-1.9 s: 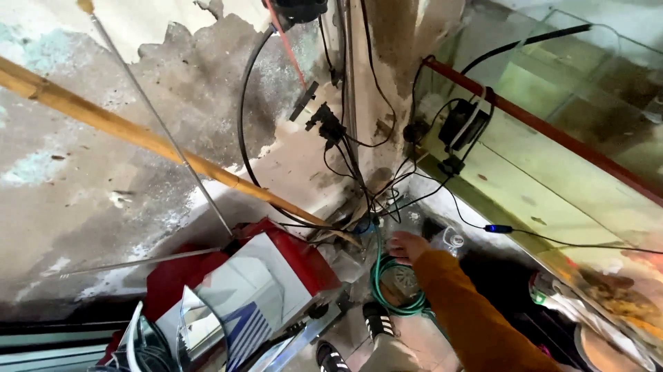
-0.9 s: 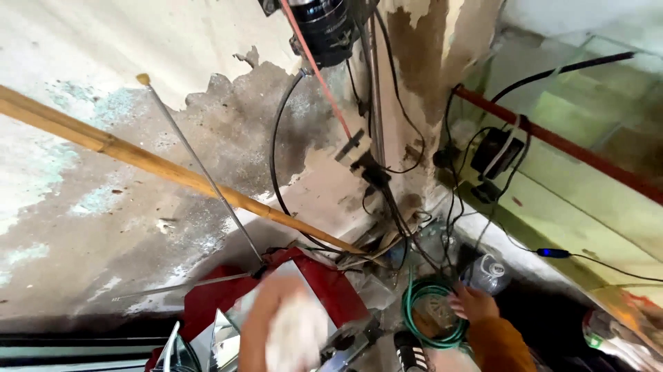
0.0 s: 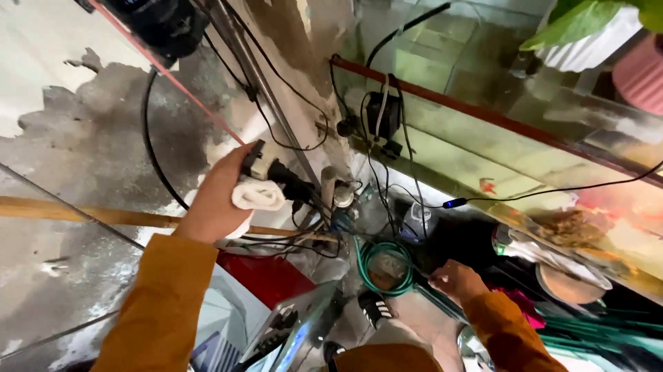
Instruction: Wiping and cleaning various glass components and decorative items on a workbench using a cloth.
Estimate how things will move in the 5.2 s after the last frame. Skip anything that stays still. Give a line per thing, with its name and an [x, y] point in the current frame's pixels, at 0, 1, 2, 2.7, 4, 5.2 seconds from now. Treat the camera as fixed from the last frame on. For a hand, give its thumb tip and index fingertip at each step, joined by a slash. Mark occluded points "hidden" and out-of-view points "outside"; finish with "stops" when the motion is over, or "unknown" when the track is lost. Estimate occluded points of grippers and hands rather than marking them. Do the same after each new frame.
white cloth: [254, 198] [216, 219] [235, 218] [247, 222] [246, 227] [250, 203]
cream power strip with plugs: [265, 167] [244, 190] [258, 189] [261, 190] [265, 191] [267, 174]
black plug adapter with cord: [435, 278] [330, 253] [300, 235] [297, 218] [268, 181] [267, 188]
left hand: [268, 192]/[263, 145] [236, 187]/[223, 187] [251, 185]/[231, 181] [255, 188]/[239, 188] [260, 192]/[262, 200] [261, 191]/[248, 161]
right hand: [432, 282]/[430, 278] [365, 243]/[344, 219] [331, 212]/[320, 190] [337, 207]/[323, 190] [333, 184]/[330, 192] [306, 195]/[316, 198]

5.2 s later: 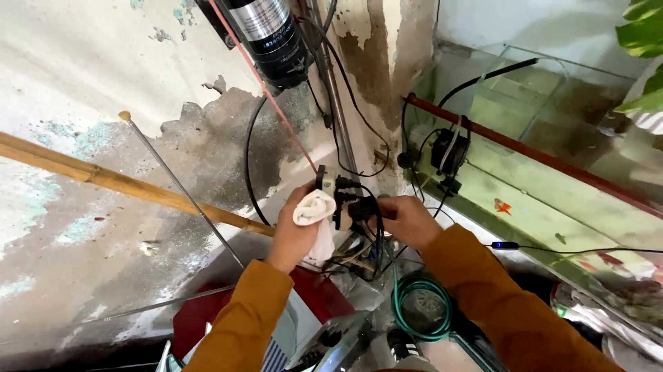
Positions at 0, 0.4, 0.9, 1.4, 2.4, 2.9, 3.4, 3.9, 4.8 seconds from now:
white cloth: [315, 219] [304, 195] [309, 197] [303, 208] [300, 216] [307, 219] [307, 220] [311, 217] [294, 223]
cream power strip with plugs: [330, 194] [321, 168] [325, 168] [320, 179] [318, 188] [326, 194] [326, 193] [329, 192] [312, 196]
black plug adapter with cord: [362, 209] [389, 190] [389, 190] [389, 190] [389, 190] [389, 190] [391, 207] [396, 206] [336, 194]
black cable with blue-lit inline switch: [506, 245] [506, 245] [506, 245] [506, 237] [488, 251] [516, 240] stops
left hand: [326, 209]/[319, 181] [316, 185]/[312, 162] [319, 186]/[315, 158] [311, 200]/[306, 169] [315, 205]/[304, 179] [322, 207]/[308, 189] [321, 207]/[312, 185] [324, 205]/[313, 180] [304, 211]/[301, 190]
right hand: [366, 220]/[374, 223] [387, 212]/[383, 199] [424, 236]/[419, 234] [494, 233]/[496, 229] [469, 250]/[470, 234] [381, 218]/[392, 197] [370, 218]/[372, 227] [371, 214]/[373, 222] [449, 223]/[447, 208]

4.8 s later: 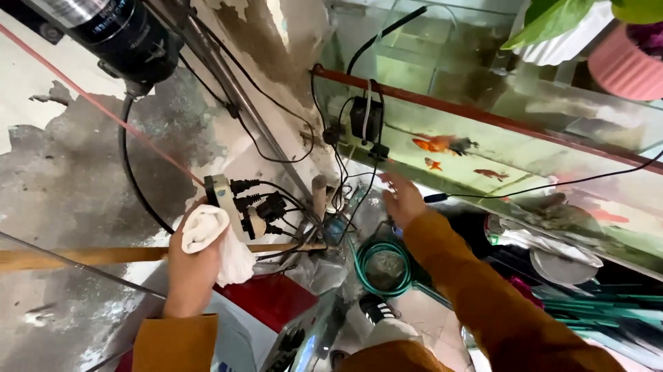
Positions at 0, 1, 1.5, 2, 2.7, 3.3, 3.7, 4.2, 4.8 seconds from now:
white cloth: [215, 240] [188, 276] [181, 272] [172, 273] [182, 276] [193, 273] [205, 278] [228, 280] [234, 284]
cream power strip with plugs: [229, 205] [200, 231] [188, 226] [178, 224] [186, 224] [201, 227] [209, 228] [239, 226] [250, 230]
black plug adapter with cord: [270, 208] [270, 208] [270, 208] [270, 208] [270, 208] [270, 208] [270, 208] [270, 208] [299, 229]
black cable with blue-lit inline switch: [435, 197] [410, 181] [439, 198] [425, 202] [413, 193] [413, 191] [444, 191] stops
left hand: [224, 224]/[215, 201] [192, 245]/[190, 240] [176, 234]/[190, 224] [164, 237]/[183, 225] [173, 234]/[198, 221] [182, 234]/[210, 225] [202, 239]/[210, 226] [238, 251]/[220, 223] [246, 259]/[233, 214]
right hand: [384, 191]/[379, 177] [388, 179]/[381, 173] [366, 214]/[367, 209] [361, 215]/[354, 218] [347, 242]/[343, 252] [335, 253]/[326, 264] [326, 276]/[318, 257] [321, 227]/[310, 191] [307, 233]/[303, 215]

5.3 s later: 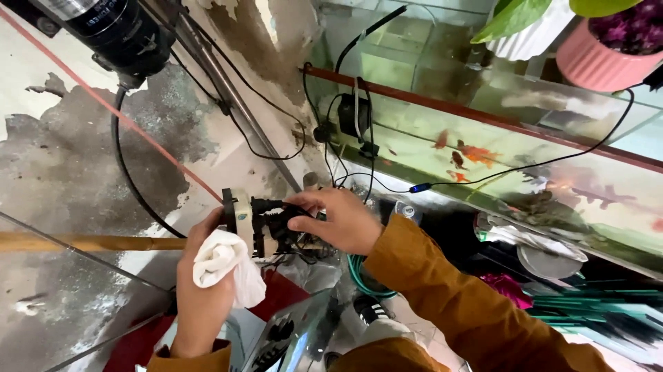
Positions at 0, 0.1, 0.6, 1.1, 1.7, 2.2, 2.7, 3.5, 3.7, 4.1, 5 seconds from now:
white cloth: [228, 267] [229, 261] [228, 221] [226, 203] [222, 193] [214, 191] [216, 192] stops
cream power strip with plugs: [243, 218] [243, 214] [239, 185] [233, 167] [226, 160] [218, 162] [216, 163] [221, 161] [220, 161] [223, 159] [222, 165]
black plug adapter with cord: [284, 222] [283, 219] [271, 186] [267, 172] [256, 166] [251, 168] [253, 169] [253, 166] [252, 167] [255, 165] [254, 171]
left hand: [230, 250]/[224, 207] [232, 243]/[225, 203] [232, 205]/[212, 175] [231, 191]/[209, 164] [224, 181]/[203, 154] [221, 177]/[200, 153] [215, 177]/[197, 154] [216, 179]/[198, 153] [216, 177]/[197, 151] [221, 177]/[200, 150] [220, 185]/[198, 157]
right hand: [289, 222]/[285, 202] [288, 219]/[284, 197] [286, 178]/[276, 162] [284, 166]/[275, 151] [267, 163]/[261, 149] [263, 172]/[254, 152] [265, 167]/[258, 150] [269, 167]/[256, 147] [269, 168]/[258, 146] [275, 172]/[266, 149] [264, 169]/[259, 154]

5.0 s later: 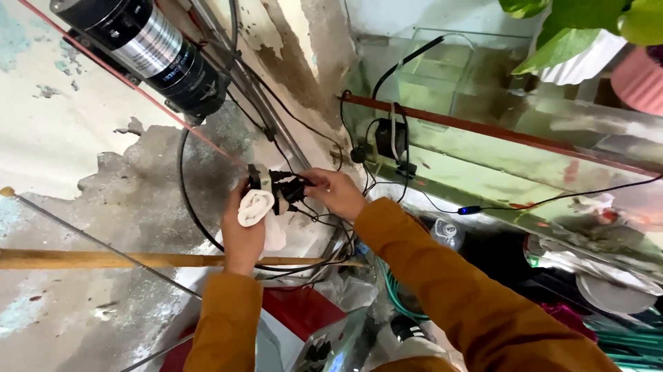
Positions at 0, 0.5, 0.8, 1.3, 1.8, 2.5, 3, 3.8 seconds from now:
white cloth: [259, 214] [258, 214] [256, 215] [253, 214] [251, 214] [250, 227] [270, 234] [263, 229]
cream power strip with plugs: [264, 185] [260, 179] [254, 174] [250, 173] [248, 172] [251, 172] [248, 171] [263, 179]
black plug adapter with cord: [293, 190] [289, 185] [281, 184] [281, 184] [281, 184] [281, 184] [278, 182] [290, 185]
left hand: [263, 204]/[244, 178] [263, 207]/[242, 181] [262, 208]/[239, 184] [260, 205]/[234, 184] [258, 205]/[229, 182] [254, 213]/[240, 209] [274, 222]/[253, 215] [271, 211]/[246, 209]
right hand: [303, 188]/[298, 174] [308, 189]/[302, 174] [326, 188]/[322, 174] [392, 236]/[386, 234] [404, 246]/[398, 242] [321, 195]/[322, 186] [282, 188]/[280, 166] [296, 186]/[294, 172]

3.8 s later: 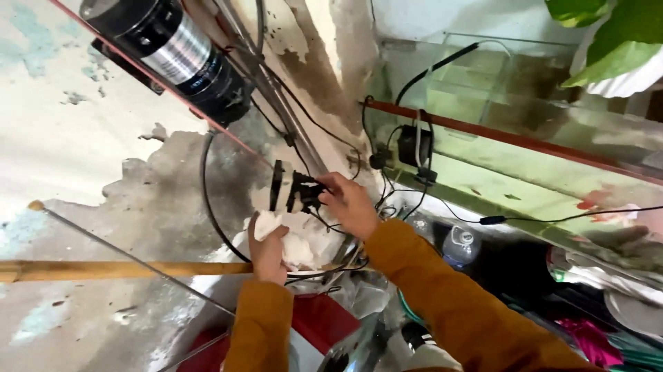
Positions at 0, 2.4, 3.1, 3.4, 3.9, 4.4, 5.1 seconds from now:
white cloth: [282, 238] [232, 263] [222, 235] [271, 261] [296, 265] [299, 265] [313, 267]
cream power strip with plugs: [285, 187] hidden hidden [272, 205] [301, 221] [300, 220] [308, 217]
black plug adapter with cord: [312, 194] hidden hidden [364, 242] [362, 235] [352, 226] [356, 221]
left hand: [292, 220]/[264, 216] [214, 239]/[214, 230] [241, 262]/[233, 248] [283, 240]/[261, 223] [308, 251]/[293, 241] [302, 243]/[296, 241] [314, 244]/[310, 237]

